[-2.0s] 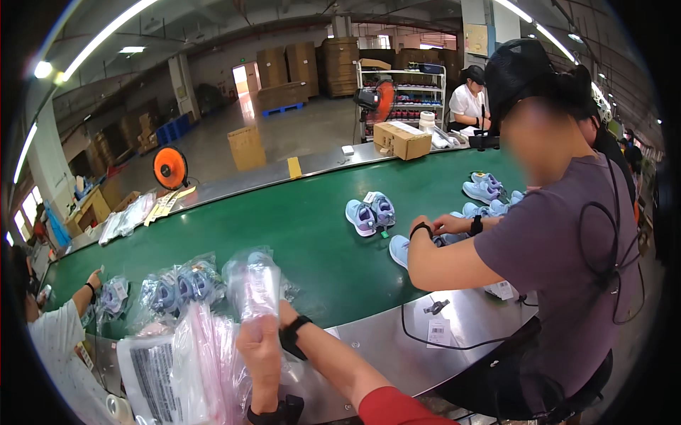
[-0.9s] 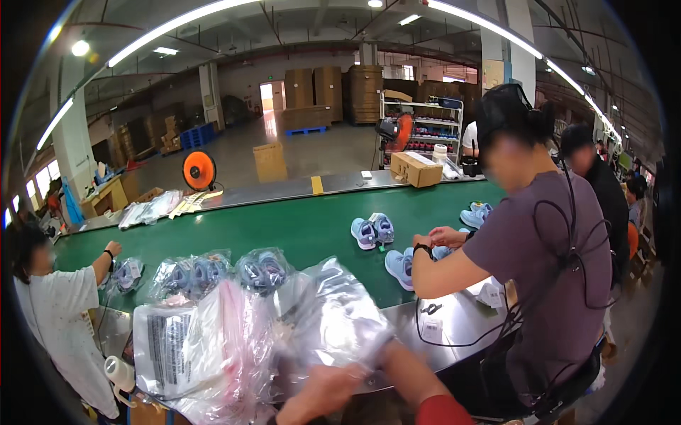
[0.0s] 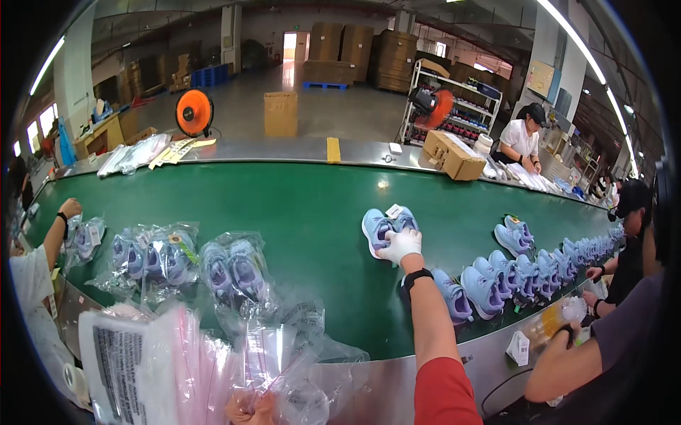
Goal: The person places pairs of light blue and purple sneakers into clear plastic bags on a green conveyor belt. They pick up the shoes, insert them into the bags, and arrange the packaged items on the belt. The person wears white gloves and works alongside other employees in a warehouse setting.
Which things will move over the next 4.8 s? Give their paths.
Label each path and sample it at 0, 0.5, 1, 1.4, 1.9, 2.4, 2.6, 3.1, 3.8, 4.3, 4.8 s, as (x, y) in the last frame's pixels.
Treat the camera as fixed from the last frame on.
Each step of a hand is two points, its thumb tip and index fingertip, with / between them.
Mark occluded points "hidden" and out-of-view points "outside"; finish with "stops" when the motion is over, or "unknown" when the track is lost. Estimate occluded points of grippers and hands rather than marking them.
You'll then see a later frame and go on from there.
pair of blue and purple sneakers: (388, 228) (407, 259) outside outside (366, 325) (381, 356) stops
pair of blue and purple sneakers: (451, 295) (451, 295) (451, 295) (451, 295) (451, 295) (451, 295) (451, 295) (451, 295) (429, 307) (488, 319) (462, 410)
clear plastic bag: (293, 356) outside outside outside (375, 328) (393, 365) stops
clear plastic bag: hidden hidden hidden hidden (364, 368) (324, 383) (346, 408) (401, 398) (370, 394) (365, 402) (420, 383)
left hand: (267, 398)/(264, 389) (264, 362)/(271, 369) (394, 381)/(393, 373) outside/(406, 424) (390, 408)/(381, 406) (300, 371)/(307, 370) (302, 388)/(312, 390) outside (355, 402)/(355, 415) (357, 394)/(362, 404) (457, 381)/(446, 381)
right hand: (379, 252)/(389, 240) (471, 274)/(434, 264) outside/(360, 419) outside/(352, 416) (316, 315)/(322, 306) (338, 373)/(329, 365) (375, 401)/(372, 392) (366, 410)/(365, 400) (426, 332)/(435, 308) (526, 335)/(500, 320) outside

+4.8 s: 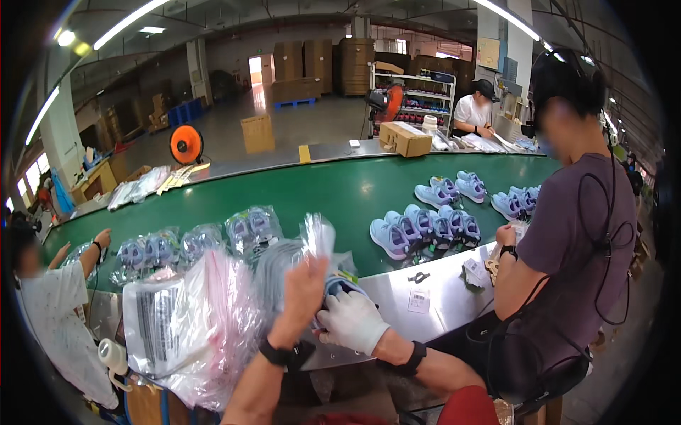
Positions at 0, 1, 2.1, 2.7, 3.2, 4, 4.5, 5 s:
pair of blue and purple sneakers: (332, 289) (322, 287) (269, 222) stops
clear plastic bag: (303, 271) (320, 281) (270, 223) stops
clear plastic bag: hidden hidden (297, 283) (297, 308) (301, 300) stops
left hand: (323, 266)/(320, 270) (339, 304)/(346, 297) (290, 275)/(292, 275) (285, 302)/(290, 307) (324, 342)/(321, 344) (311, 340)/(313, 344) (315, 339)/(316, 342) (314, 338)/(316, 339)
right hand: (319, 331)/(329, 318) (320, 314)/(322, 308) (309, 283)/(305, 286) (313, 312)/(315, 302) (309, 324)/(308, 318) (318, 321)/(317, 316) stops

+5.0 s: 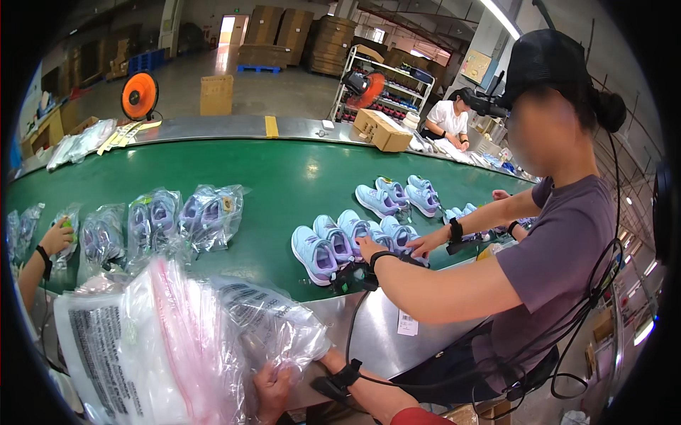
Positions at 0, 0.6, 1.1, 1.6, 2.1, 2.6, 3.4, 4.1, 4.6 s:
pair of blue and purple sneakers: (320, 250) (320, 250) (320, 250) (312, 245) (421, 235) (360, 314) (342, 301) (274, 219) (280, 227)
clear plastic bag: (272, 324) (275, 331) (283, 304) (294, 307) (327, 304) (365, 296) (353, 288) (275, 215) (280, 227)
clear plastic bag: hidden hidden hidden hidden hidden hidden hidden (323, 260) (349, 301)
left hand: (287, 369)/(289, 369) (279, 356)/(281, 359) (243, 307)/(250, 317) (262, 305)/(267, 305) (290, 276)/(296, 278) (391, 251)/(380, 255) (362, 259)/(355, 263) (332, 275)/(329, 277) (308, 291)/(318, 290)
right hand: (287, 348)/(286, 342) (277, 332)/(275, 327) (335, 271)/(336, 255) (307, 281)/(313, 267) (468, 250)/(446, 239) (348, 363)/(345, 346) (322, 342)/(314, 328) (263, 253)/(262, 251) (389, 288)/(379, 288)

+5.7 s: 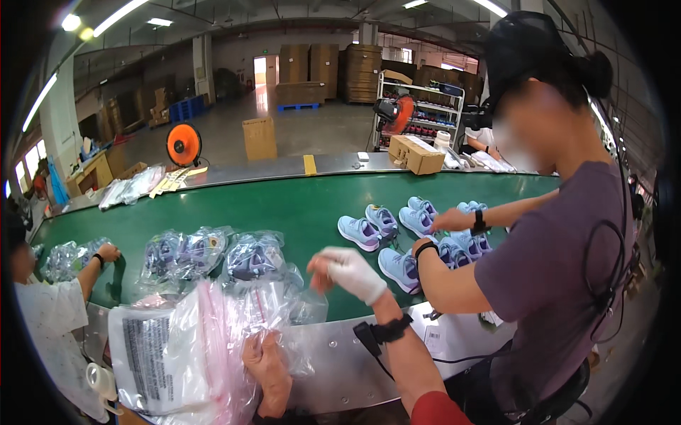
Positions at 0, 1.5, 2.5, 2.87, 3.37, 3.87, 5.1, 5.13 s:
pair of blue and purple sneakers: (367, 227) (335, 323) (309, 343) (321, 323) (330, 330) (289, 265) (273, 268) (273, 268)
clear plastic bag: (279, 317) (285, 324) (309, 335) (322, 329) (332, 323) (293, 264) (278, 269) (278, 269)
left hand: (269, 333)/(274, 336) (283, 307)/(283, 302) (381, 308)/(375, 306) (355, 355)/(350, 352) (359, 342)/(358, 335) (335, 312)/(331, 308) (371, 385)/(373, 382) (361, 382)/(363, 379)
right hand: (319, 269)/(314, 273) (354, 343)/(365, 338) (311, 351)/(304, 340) (316, 333)/(320, 332) (312, 356)/(313, 346) (276, 280)/(279, 279) (344, 342)/(342, 331) (340, 335)/(339, 325)

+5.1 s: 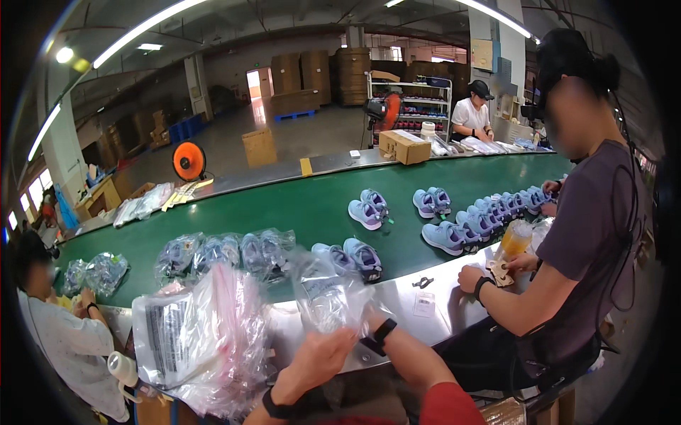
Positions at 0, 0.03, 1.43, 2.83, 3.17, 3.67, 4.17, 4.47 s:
pair of blue and purple sneakers: (347, 260) (347, 260) (366, 269) (329, 284) (304, 228) (288, 241) stops
clear plastic bag: (332, 295) (334, 294) (311, 287) (330, 275) (304, 226) (290, 242) stops
clear plastic bag: hidden hidden hidden hidden (313, 241) (328, 293) (348, 288) (336, 285)
left hand: (340, 333)/(342, 331) (332, 331)/(334, 329) (293, 261)/(300, 266) (368, 297)/(362, 293) (317, 265)/(317, 267) (304, 282)/(309, 284) (376, 328)/(378, 328) (357, 330)/(356, 326)
right hand: (327, 309)/(326, 301) (324, 303)/(323, 295) (406, 274)/(393, 270) (322, 312)/(324, 309) (287, 258)/(288, 257) (340, 297)/(338, 302) (342, 325)/(335, 310) (328, 315)/(323, 302)

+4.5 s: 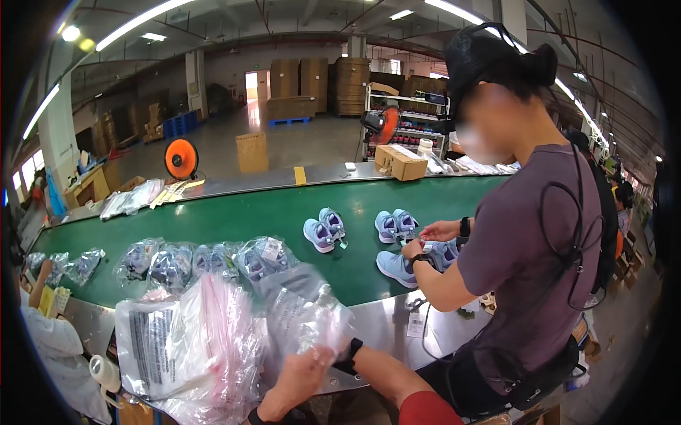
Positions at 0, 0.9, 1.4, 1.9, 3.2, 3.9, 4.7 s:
pair of blue and purple sneakers: (325, 229) (317, 227) (324, 239) (338, 312) (303, 245) (309, 248) (309, 248)
clear plastic bag: (304, 311) (289, 292) (293, 307) (291, 323) (303, 246) (309, 248) (309, 248)
clear plastic bag: hidden hidden hidden hidden (305, 277) (325, 310) (336, 310)
left hand: (324, 355)/(323, 350) (283, 336)/(288, 349) (279, 325)/(288, 332) (268, 294)/(278, 300) (312, 291)/(314, 296) (278, 302)/(282, 305) (306, 310)/(310, 313)
right hand: (298, 335)/(294, 322) (315, 246)/(319, 237) (318, 251)/(328, 247) (375, 327)/(373, 312) (291, 267)/(292, 265) (369, 306)/(373, 299) (384, 284)/(391, 269)

